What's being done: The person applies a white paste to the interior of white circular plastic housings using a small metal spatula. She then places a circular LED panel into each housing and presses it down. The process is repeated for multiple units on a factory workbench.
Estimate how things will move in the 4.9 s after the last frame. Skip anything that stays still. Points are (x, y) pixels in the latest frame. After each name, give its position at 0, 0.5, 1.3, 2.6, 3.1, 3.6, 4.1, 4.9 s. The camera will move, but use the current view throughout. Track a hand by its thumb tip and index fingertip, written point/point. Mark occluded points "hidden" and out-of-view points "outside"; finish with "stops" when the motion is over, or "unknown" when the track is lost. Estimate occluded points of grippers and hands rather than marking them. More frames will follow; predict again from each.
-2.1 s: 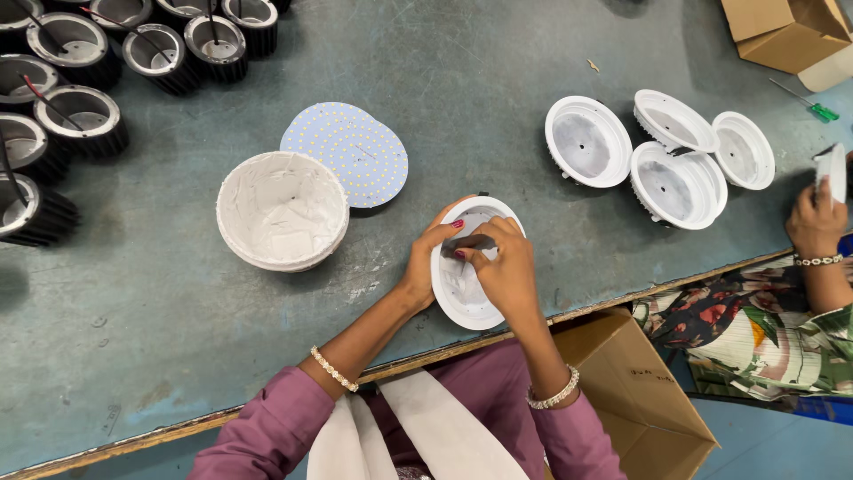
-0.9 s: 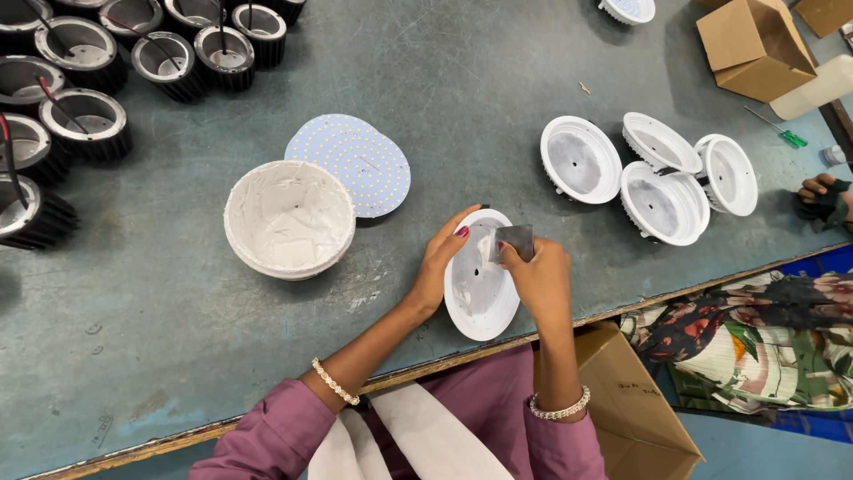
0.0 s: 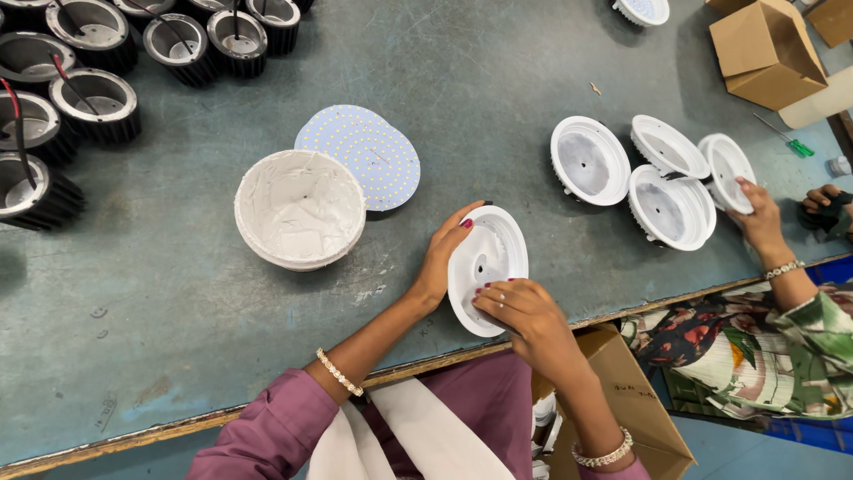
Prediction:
small flat metal spatula: (488, 309) (518, 277) (524, 259) (515, 246) (500, 234) (500, 282) (487, 313) (526, 282)
right hand: (514, 320)/(479, 299) (530, 287)/(519, 267) (519, 264)/(520, 257) (506, 251)/(512, 254) (486, 240)/(498, 245) (508, 295)/(487, 275) (510, 323)/(471, 294) (528, 293)/(511, 272)

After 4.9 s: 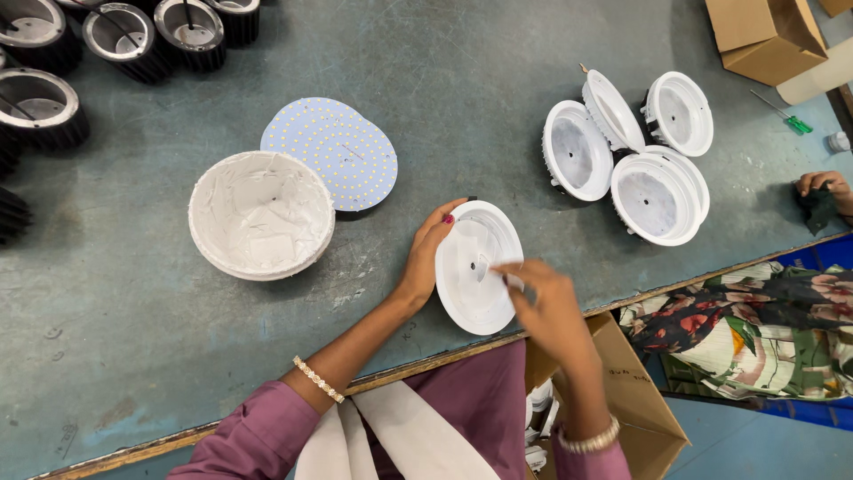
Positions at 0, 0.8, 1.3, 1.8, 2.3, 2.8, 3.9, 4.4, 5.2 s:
white round plastic housing: (478, 267) (477, 264) (479, 269) (478, 270) (480, 272) (480, 274) (477, 270) (481, 286) (481, 286)
small flat metal spatula: (510, 279) (509, 250) (515, 246) (506, 248) (467, 272) (535, 287) (520, 301) (540, 290) (527, 267)
round LED panel with metal back: (352, 164) (352, 164) (352, 164) (352, 164) (352, 164) (352, 164) (352, 164) (342, 159) (379, 196)
left hand: (447, 223)/(467, 204) (446, 219)/(467, 204) (448, 223)/(470, 206) (450, 224)/(470, 207) (450, 224)/(472, 208) (452, 227)/(472, 211) (444, 216)/(457, 204) (373, 202)/(374, 158) (523, 252)/(527, 242)
right hand: (513, 290)/(495, 269) (504, 249)/(501, 234) (509, 250)/(521, 254) (500, 255)/(499, 244) (478, 296)/(457, 265) (531, 293)/(517, 271) (514, 313)/(506, 293) (534, 298)/(532, 285) (531, 279)/(534, 261)

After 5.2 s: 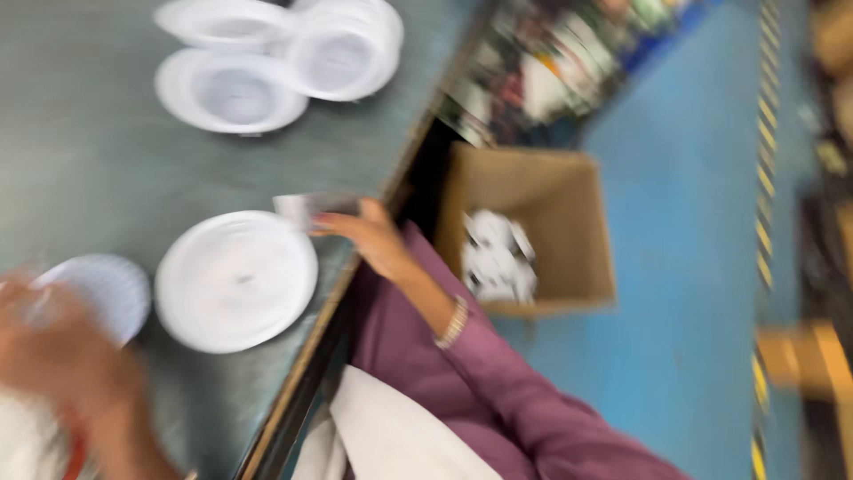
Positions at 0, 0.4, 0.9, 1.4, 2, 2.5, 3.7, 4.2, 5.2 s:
small flat metal spatula: (317, 211) (345, 190) (351, 178) (159, 178) outside outside outside (41, 346) (216, 350)
round LED panel with metal back: (53, 313) (247, 272) (301, 276) (247, 281) (239, 316) (247, 304) (230, 312) (206, 311) (185, 305)
left hand: (258, 218)/(254, 207) (255, 264)/(246, 256) (238, 286)/(268, 255) (165, 293)/(221, 250) (150, 322)/(230, 272) (166, 304)/(240, 257) (149, 313)/(219, 263) (132, 323)/(201, 272) (100, 328)/(182, 256)
right hand: (325, 218)/(322, 200) (345, 200)/(334, 206) (349, 184)/(338, 181) (205, 175)/(210, 153) outside outside outside (171, 287)/(144, 269) (291, 326)/(254, 308)

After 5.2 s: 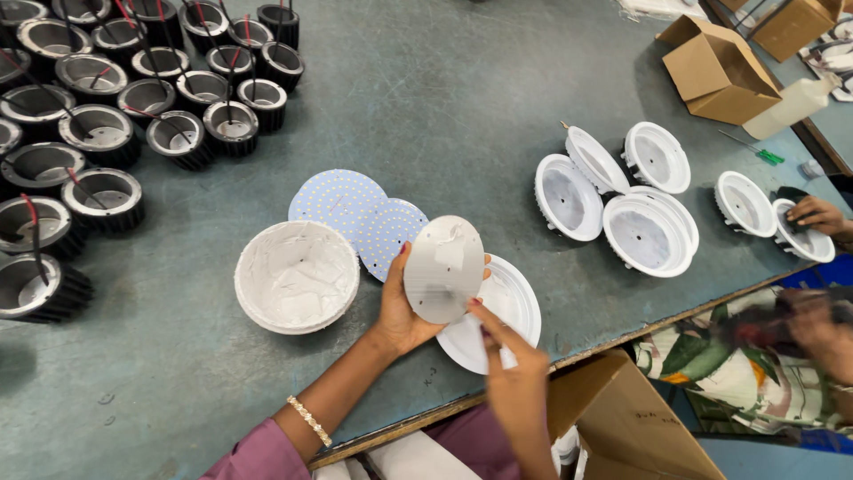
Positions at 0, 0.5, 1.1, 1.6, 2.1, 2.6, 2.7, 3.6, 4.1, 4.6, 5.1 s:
small flat metal spatula: (482, 324) (538, 327) (520, 316) stops
round LED panel with metal back: (444, 269) (478, 286) (472, 282) (477, 280) (476, 278) (469, 272) stops
left hand: (401, 242)/(466, 239) (498, 343)/(486, 254) (494, 334)/(481, 246) (494, 328)/(483, 246) (494, 324)/(486, 246) (484, 320)/(479, 242) (483, 319)/(476, 241) (479, 319)/(469, 239) (482, 317)/(472, 237) (481, 323)/(470, 241) (480, 325)/(471, 243)
right hand: (486, 341)/(478, 308) (550, 321)/(540, 321) (585, 310)/(597, 301) (593, 298)/(592, 291) (699, 343)/(700, 337) (732, 218)/(765, 187) (736, 212)/(771, 185) (676, 235)/(715, 228) (685, 235)/(739, 218) (681, 236)/(724, 221) (686, 237)/(708, 230)

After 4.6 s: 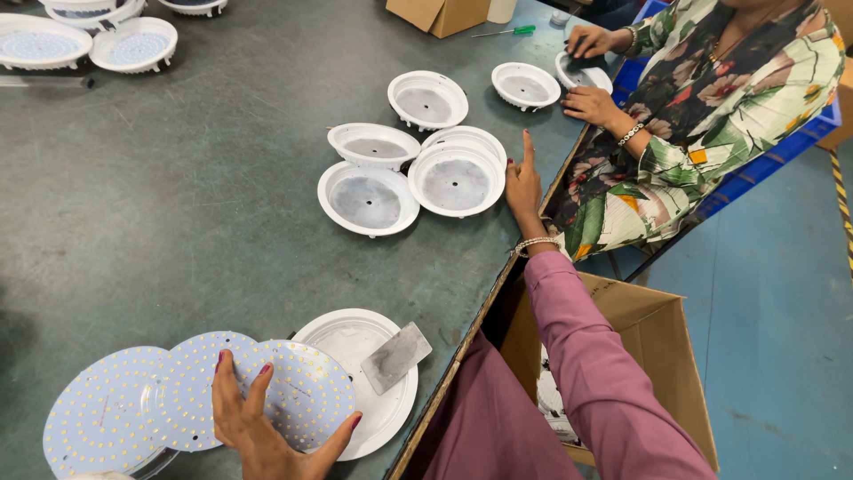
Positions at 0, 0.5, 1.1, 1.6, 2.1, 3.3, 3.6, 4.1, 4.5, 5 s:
round LED panel with metal back: (292, 396) (291, 397) (285, 397) (298, 402) (281, 410) (253, 418) (234, 429) (238, 429) (248, 425) (246, 427)
green-handled screwdriver: (507, 32) (507, 32) (518, 76) (528, 116) (415, 240) (334, 198) (301, 212) (251, 292) (254, 289) (285, 269)
left hand: (353, 414)/(260, 366) (350, 419)/(258, 371) (350, 419)/(257, 371) (358, 425)/(261, 381) (349, 428)/(234, 387) (331, 412)/(201, 405) outside/(225, 387) (140, 471)/(241, 370) (152, 464)/(249, 366) (154, 466)/(257, 365)
right hand: (510, 162)/(530, 129) (514, 160)/(527, 142) (549, 147)/(532, 147) (512, 137)/(492, 144) (300, 322)/(292, 325) (260, 295)/(261, 307) (307, 257)/(328, 263) (269, 361)/(265, 337) (278, 336)/(273, 333) (393, 278)/(402, 262)

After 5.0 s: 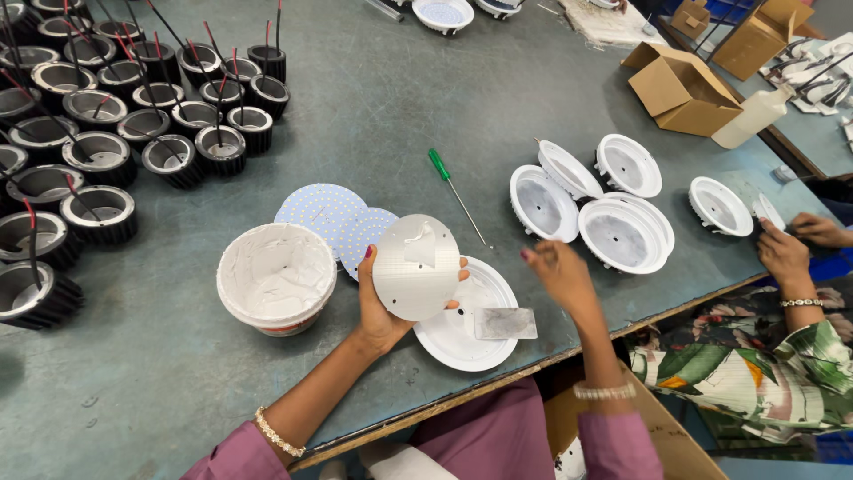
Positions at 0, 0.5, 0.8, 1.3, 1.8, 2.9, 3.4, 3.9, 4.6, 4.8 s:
small flat metal spatula: (504, 324) (519, 304) (485, 259) (456, 279) (469, 269) (452, 282) (465, 285) (433, 306) (447, 292) (452, 298)
round LED panel with metal back: (416, 267) (425, 271) (431, 283) (428, 282) (427, 282) (424, 280) (416, 269) (410, 267) (413, 267) (417, 269)
left hand: (364, 246)/(440, 235) (381, 259)/(441, 243) (407, 286)/(437, 250) (409, 287)/(430, 248) (412, 281)/(427, 248) (385, 249)/(436, 251) (373, 249)/(425, 245) (398, 269)/(401, 232) (390, 269)/(416, 239) (412, 288)/(406, 227)
right hand: (529, 256)/(541, 251) (530, 292)/(530, 300) (494, 262)/(503, 258) (452, 287)/(450, 264) (458, 265)/(458, 253) (461, 296)/(446, 266) (461, 291)/(456, 269) (427, 312)/(425, 285) (442, 298)/(438, 280) (440, 299)/(441, 273)

